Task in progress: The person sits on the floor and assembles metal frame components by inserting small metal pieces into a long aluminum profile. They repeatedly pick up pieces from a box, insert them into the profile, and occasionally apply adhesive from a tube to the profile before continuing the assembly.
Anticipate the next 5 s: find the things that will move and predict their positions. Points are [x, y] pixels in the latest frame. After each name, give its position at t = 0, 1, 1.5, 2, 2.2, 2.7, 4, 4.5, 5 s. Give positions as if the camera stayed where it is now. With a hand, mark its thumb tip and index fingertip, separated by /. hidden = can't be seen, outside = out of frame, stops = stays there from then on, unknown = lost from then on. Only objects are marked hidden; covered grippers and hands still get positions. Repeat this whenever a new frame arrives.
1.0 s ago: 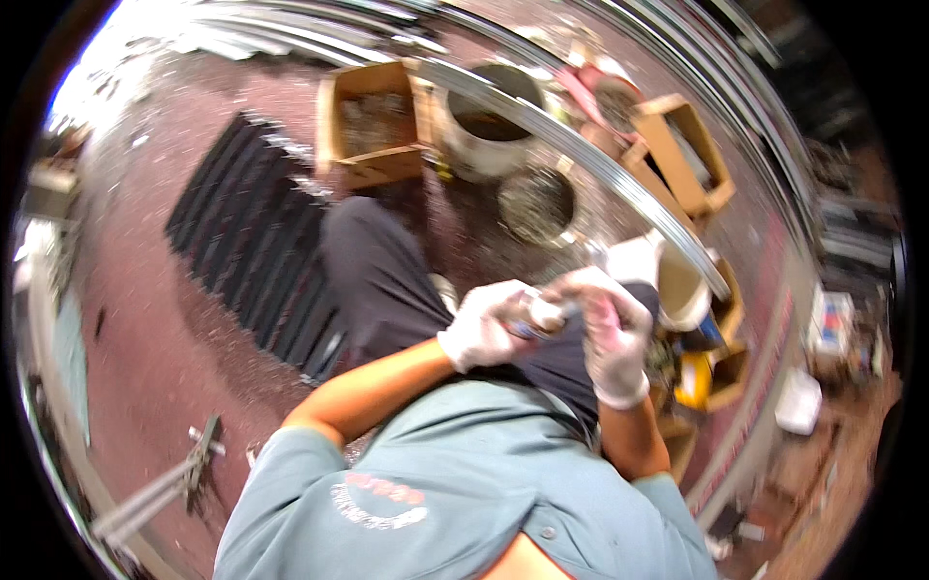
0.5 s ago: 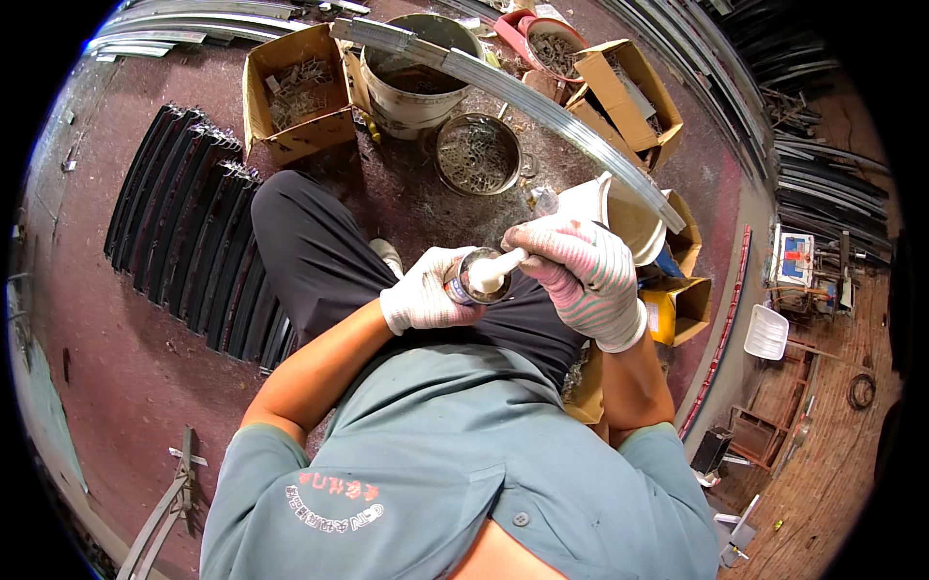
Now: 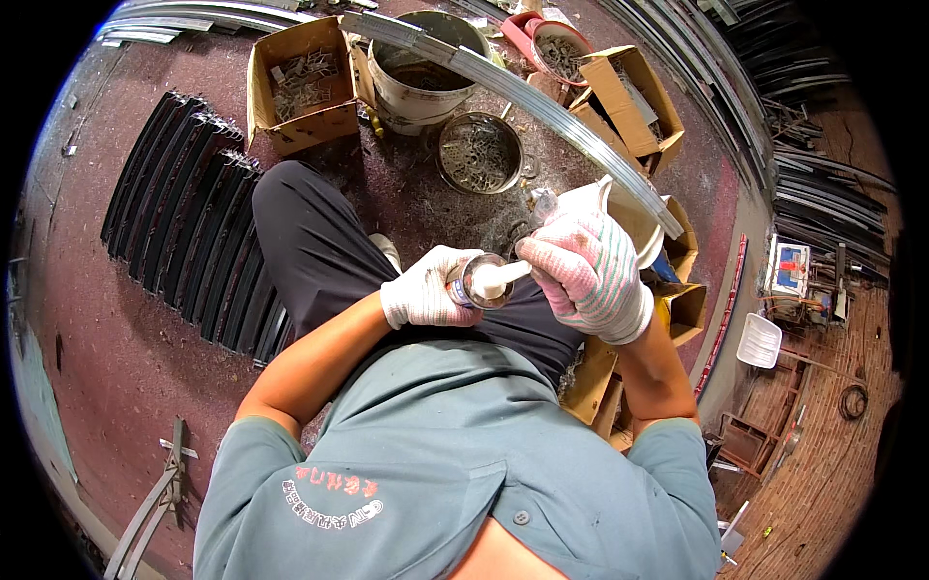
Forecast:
small metal adhesive can with white nozzle: [478, 284] [502, 311] [510, 317] [509, 315] [510, 312] [502, 281] [498, 263] [493, 266] [486, 282]
left hand: [488, 315]/[497, 290] [493, 339]/[511, 308] [501, 343]/[508, 317] [499, 342]/[507, 312] [503, 342]/[509, 311] [493, 319]/[513, 287] [497, 303]/[522, 267] [489, 309]/[503, 270] [488, 316]/[501, 287]
right hand: [530, 269]/[525, 245] [580, 343]/[555, 318] [589, 364]/[565, 344] [588, 366]/[557, 354] [591, 363]/[556, 351] [585, 285]/[561, 249] [578, 257]/[577, 225] [572, 258]/[587, 251] [656, 176]/[655, 170]

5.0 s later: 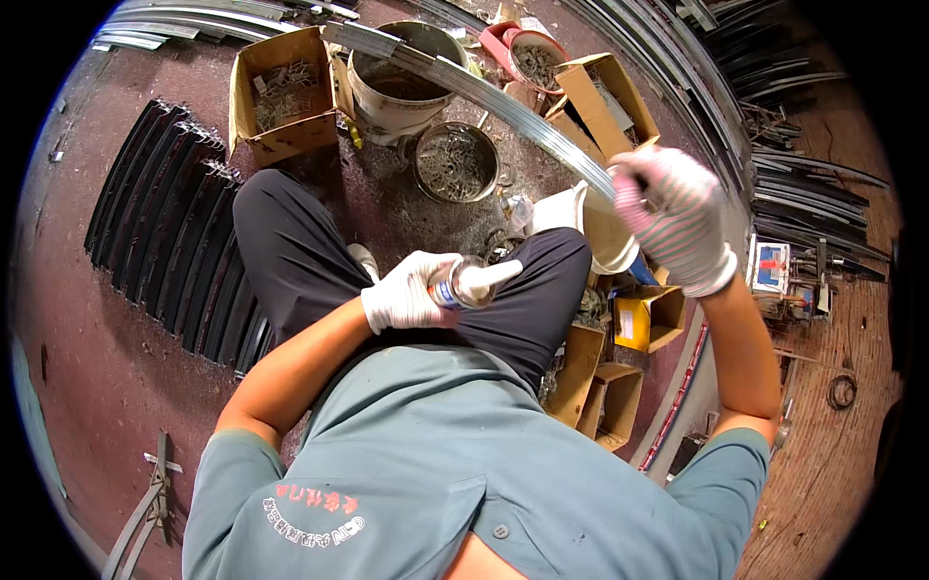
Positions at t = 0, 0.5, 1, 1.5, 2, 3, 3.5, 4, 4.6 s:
small metal adhesive can with white nozzle: [462, 284] [450, 283] [453, 281] [458, 290] [465, 290] [457, 312] [464, 318] [457, 310] [450, 302]
left hand: [464, 317]/[477, 289] [455, 311]/[469, 288] [461, 312]/[470, 286] [482, 317]/[490, 286] [498, 325]/[503, 288] [463, 330]/[467, 292] [451, 343]/[457, 311] [448, 336]/[471, 299] [461, 322]/[480, 306]
right hand: [625, 171]/[624, 165] [575, 183]/[559, 162] [497, 281]/[497, 242] [493, 276]/[470, 274] [493, 271]/[479, 283] [535, 340]/[532, 320] [526, 355]/[531, 343] unknown

